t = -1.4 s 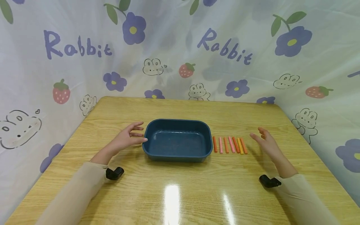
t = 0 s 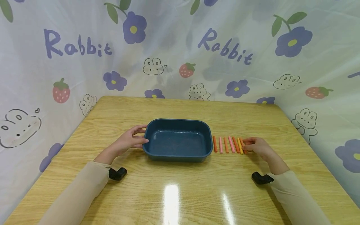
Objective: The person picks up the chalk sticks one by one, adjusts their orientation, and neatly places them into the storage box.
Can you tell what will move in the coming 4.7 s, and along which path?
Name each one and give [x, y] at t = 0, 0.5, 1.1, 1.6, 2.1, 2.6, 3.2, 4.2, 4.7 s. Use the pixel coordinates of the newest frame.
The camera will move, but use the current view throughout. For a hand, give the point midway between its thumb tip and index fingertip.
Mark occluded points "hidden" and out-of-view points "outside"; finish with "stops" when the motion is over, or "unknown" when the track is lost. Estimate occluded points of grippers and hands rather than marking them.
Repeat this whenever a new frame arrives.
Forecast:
orange chalk stick: [244, 146] [243, 146] [246, 141] [242, 135] [237, 131] [231, 128] [221, 124] [200, 119] [185, 121]
right hand: [238, 145] [238, 145] [241, 140] [238, 135] [232, 130] [226, 127] [216, 123] [194, 120] [178, 121]

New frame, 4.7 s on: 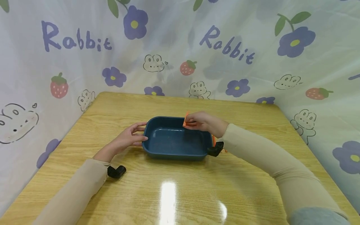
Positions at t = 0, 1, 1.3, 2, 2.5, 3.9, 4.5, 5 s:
orange chalk stick: [186, 119] [166, 128] [164, 131] [162, 135] [161, 138] stops
right hand: [179, 119] [159, 129] [157, 132] [155, 136] [157, 135] [173, 129] [192, 130] [206, 133]

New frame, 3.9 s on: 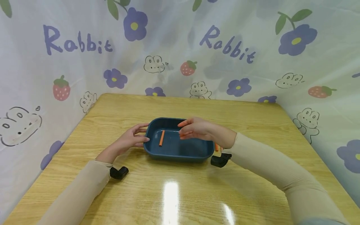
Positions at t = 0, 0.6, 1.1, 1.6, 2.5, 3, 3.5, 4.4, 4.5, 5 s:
right hand: [173, 129] [193, 131] [207, 133] [220, 136] [237, 139] [237, 140] [236, 144] [235, 145] [235, 145] [234, 138]

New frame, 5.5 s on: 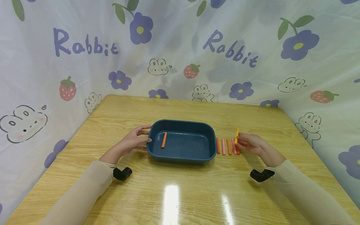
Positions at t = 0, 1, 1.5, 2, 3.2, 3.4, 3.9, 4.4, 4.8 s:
yellow chalk stick: [237, 136] [218, 124] [204, 122] [188, 123] [170, 130] [169, 132] [169, 137] stops
right hand: [232, 136] [213, 124] [198, 121] [182, 123] [163, 130] [162, 132] [162, 138] [162, 137] [160, 130]

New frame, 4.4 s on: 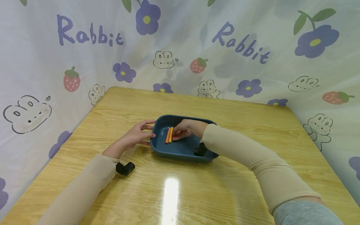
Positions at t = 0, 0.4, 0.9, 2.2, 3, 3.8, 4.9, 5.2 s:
red-orange chalk stick: [244, 148] [244, 148] [244, 148] [244, 148] [244, 148] [243, 146] [243, 138] [243, 134]
right hand: [166, 134] [165, 126] [176, 119] [229, 127] [242, 136] [238, 145] [238, 136] [238, 133]

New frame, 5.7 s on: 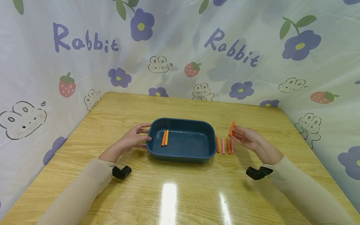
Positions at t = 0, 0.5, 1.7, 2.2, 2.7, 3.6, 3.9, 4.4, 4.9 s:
red-orange chalk stick: [232, 129] [222, 122] [194, 122] [185, 123] [176, 126] [170, 131] [170, 134] [168, 137] [168, 138]
right hand: [227, 127] [217, 121] [189, 121] [180, 123] [170, 127] [163, 132] [163, 135] [163, 137] [163, 133]

